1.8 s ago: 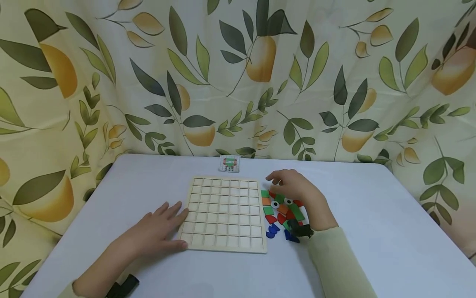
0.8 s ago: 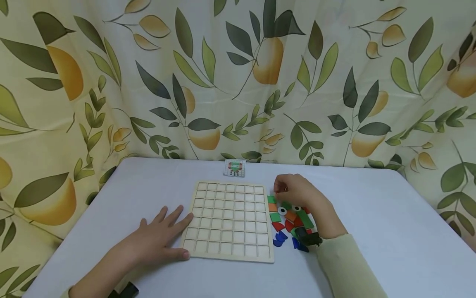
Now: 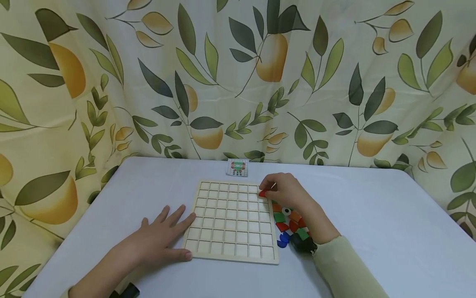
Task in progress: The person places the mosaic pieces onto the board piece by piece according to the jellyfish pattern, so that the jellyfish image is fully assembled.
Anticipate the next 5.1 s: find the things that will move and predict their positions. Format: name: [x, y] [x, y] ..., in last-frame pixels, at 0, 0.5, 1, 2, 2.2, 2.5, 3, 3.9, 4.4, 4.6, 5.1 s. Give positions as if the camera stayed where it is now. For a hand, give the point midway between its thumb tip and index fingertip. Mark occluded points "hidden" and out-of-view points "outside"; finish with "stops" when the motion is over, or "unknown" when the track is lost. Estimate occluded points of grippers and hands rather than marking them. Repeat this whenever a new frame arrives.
red quarter-circle tile: [263, 194] [254, 200] stops
green square tile: [275, 199] [275, 199] [275, 199] [275, 199] [275, 199] [275, 199] [275, 199] [274, 198] [267, 194] [263, 196] [252, 198]
right hand: [271, 193] [263, 198] [264, 197] [264, 198] [270, 191] [282, 191] [283, 198] [284, 195] [278, 191] [273, 193] [261, 194]

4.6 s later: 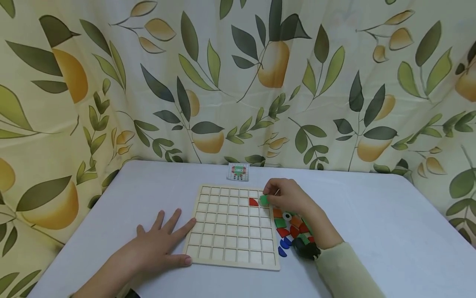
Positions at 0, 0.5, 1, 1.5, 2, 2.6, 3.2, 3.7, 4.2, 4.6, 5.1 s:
green square tile: [264, 200] [252, 203] [246, 203] stops
green square tile: hidden hidden hidden hidden hidden [293, 205] [293, 204] [291, 206] [280, 200] [271, 192] [254, 200]
right hand: [273, 198] [262, 199] [257, 201] [256, 207] [279, 199] [299, 205] [299, 207] [300, 206] [288, 201] [279, 192] [263, 199]

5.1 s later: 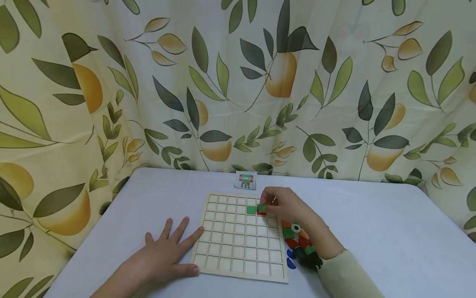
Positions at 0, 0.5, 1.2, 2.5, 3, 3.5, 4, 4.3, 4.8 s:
green square tile: [261, 208] [262, 214] [250, 206] [241, 209] stops
green square tile: [299, 221] [299, 221] [299, 221] [299, 221] [299, 221] [294, 219] [288, 213] [289, 212] [284, 203]
right hand: [271, 207] [274, 211] [263, 213] [282, 206] [302, 219] [299, 217] [294, 215] [297, 213] [294, 202]

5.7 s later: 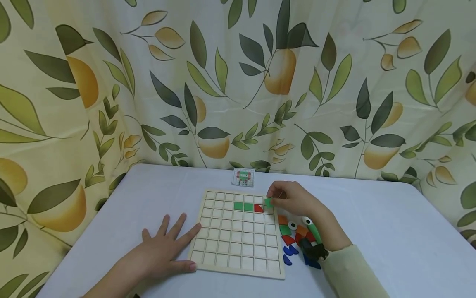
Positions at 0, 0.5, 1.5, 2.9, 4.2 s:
green square tile: [268, 204] [258, 206] [230, 203] stops
right hand: [278, 200] [268, 204] [240, 200] [276, 201] [324, 219]

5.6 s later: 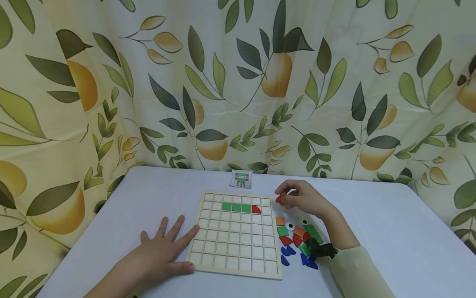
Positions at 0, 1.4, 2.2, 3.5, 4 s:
red quarter-circle tile: [280, 199] [219, 203] stops
right hand: [286, 197] [227, 200] [226, 201] [286, 209] [286, 220]

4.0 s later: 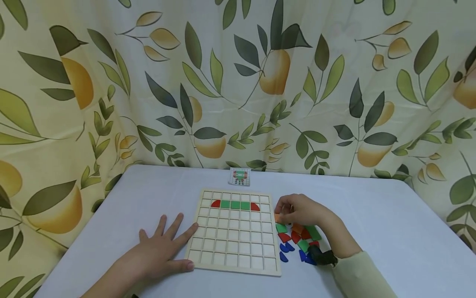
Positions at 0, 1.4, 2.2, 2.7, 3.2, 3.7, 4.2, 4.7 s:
orange square tile: [278, 218] [265, 214] [256, 216] stops
red quarter-circle tile: [284, 238] [284, 238] [284, 238] [284, 238] [284, 238] [282, 231] [281, 225] [278, 223]
right hand: [285, 218] [273, 213] [265, 217] [267, 218] [286, 219] [288, 225] [288, 229] [286, 224]

